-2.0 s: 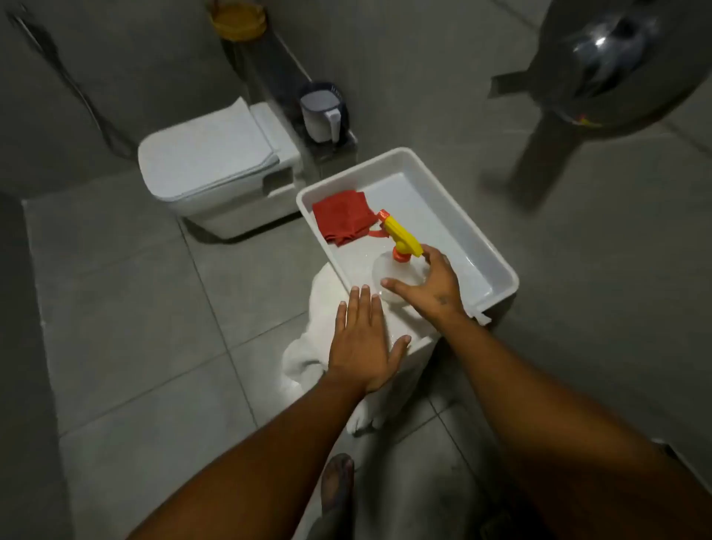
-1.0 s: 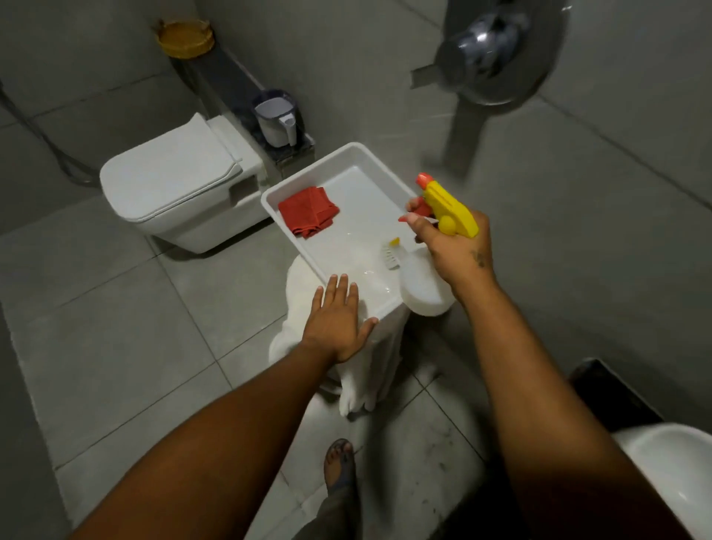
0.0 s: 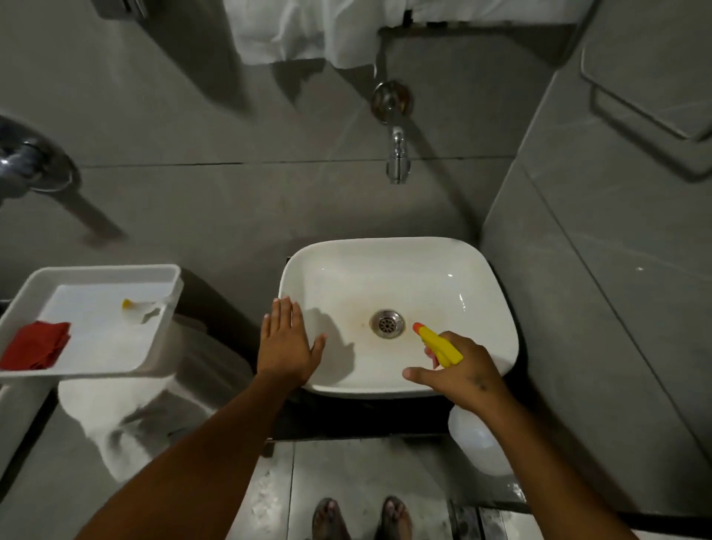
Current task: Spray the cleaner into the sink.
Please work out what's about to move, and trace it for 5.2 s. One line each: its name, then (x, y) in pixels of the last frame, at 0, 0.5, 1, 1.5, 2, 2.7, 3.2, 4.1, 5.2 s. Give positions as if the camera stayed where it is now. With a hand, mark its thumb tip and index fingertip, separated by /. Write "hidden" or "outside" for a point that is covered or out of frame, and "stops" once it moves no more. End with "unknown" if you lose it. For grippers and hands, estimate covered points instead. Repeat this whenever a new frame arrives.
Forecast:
spray bottle with yellow trigger head: (469, 410) (432, 430) (411, 425) (412, 432) (408, 446) (414, 455) (426, 440) (457, 456) (480, 440)
right hand: (405, 369)/(419, 343) (369, 369)/(381, 344) (348, 364)/(369, 334) (356, 362)/(378, 352) (360, 373)/(388, 370) (354, 376)/(380, 346) (369, 366)/(402, 369) (398, 373)/(420, 349) (431, 349)/(454, 333)

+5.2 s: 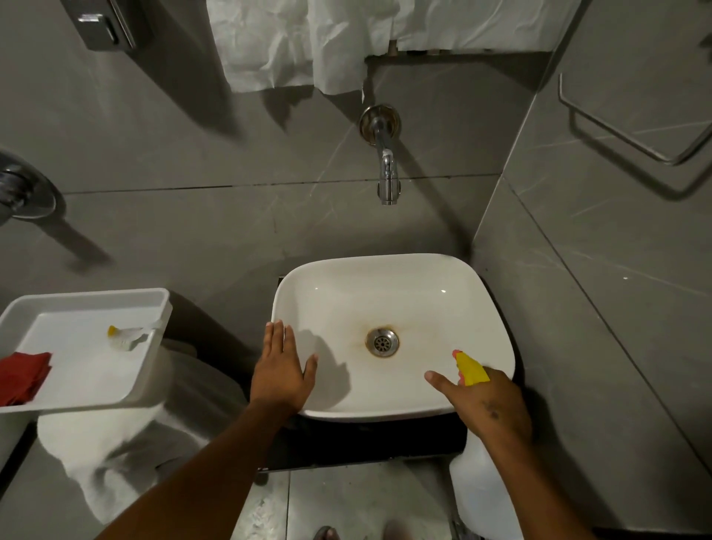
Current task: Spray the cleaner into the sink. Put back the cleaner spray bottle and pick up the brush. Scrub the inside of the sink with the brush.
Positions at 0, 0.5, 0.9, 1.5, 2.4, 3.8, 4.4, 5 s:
spray bottle with yellow trigger head: (483, 462) (453, 405) (194, 313) (65, 354) (78, 358) stops
white scrub brush with yellow tip: (131, 336) (131, 336) (131, 336) (128, 331) (122, 324) (418, 333) (389, 321) (357, 334)
left hand: (314, 352)/(283, 325) (309, 349)/(272, 320) (153, 372)/(107, 366) (96, 387)/(56, 394) (115, 380)/(81, 384) (317, 355)/(286, 324) stops
right hand: (428, 369)/(451, 351) (396, 345)/(422, 350) (127, 299)/(177, 287) (11, 349)/(53, 340) (143, 317)/(140, 317) (426, 346)/(425, 349) (397, 336)/(396, 334) (370, 348)/(367, 352)

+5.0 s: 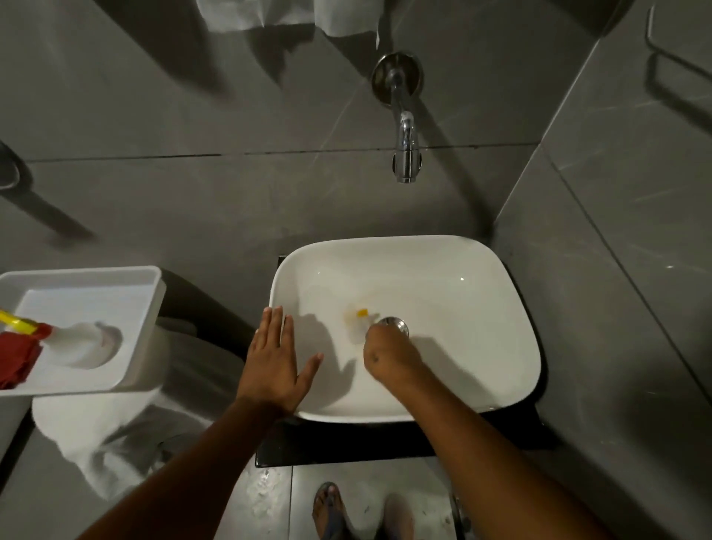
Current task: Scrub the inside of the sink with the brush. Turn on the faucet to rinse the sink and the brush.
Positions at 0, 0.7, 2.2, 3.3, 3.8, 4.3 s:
white scrub brush with yellow tip: (364, 327) (399, 361) (395, 296) (409, 308) (408, 322) (411, 308)
chrome faucet knob: (406, 164) (406, 164) (409, 167) (407, 167) (406, 167) (399, 178)
left hand: (319, 351)/(285, 315) (319, 349)/(286, 314) (424, 175)/(428, 180) (422, 156)/(419, 171) (422, 157)/(420, 172) (417, 172)/(411, 182)
right hand: (378, 345)/(374, 347) (414, 372)/(413, 375) (416, 315)/(409, 310) (428, 334)/(421, 340) (427, 341)/(419, 344) (429, 339)/(422, 346)

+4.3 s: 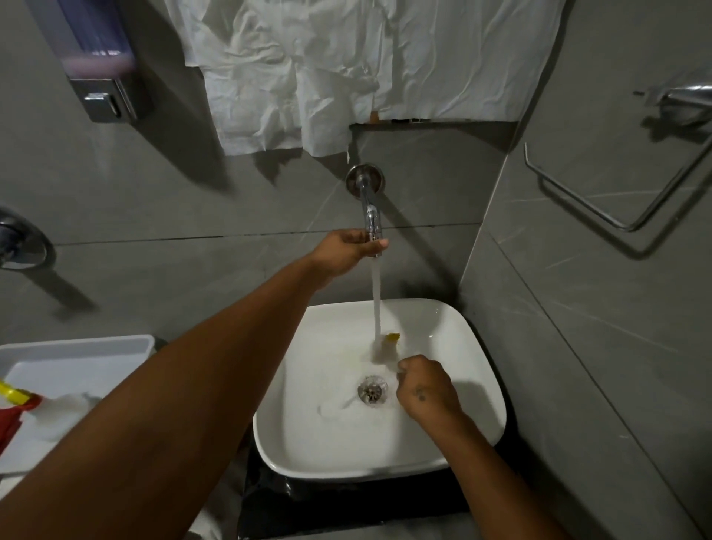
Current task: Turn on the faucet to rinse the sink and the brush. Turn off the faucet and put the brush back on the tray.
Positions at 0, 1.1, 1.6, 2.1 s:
white scrub brush with yellow tip: (389, 354) (354, 334) (105, 363) (113, 369)
left hand: (387, 241)/(383, 248) (310, 340)/(278, 323) (107, 413)/(71, 426) (114, 417)/(71, 435)
right hand: (406, 382)/(400, 388) (365, 349)/(367, 346) (120, 359)/(122, 362) (128, 366)/(130, 361)

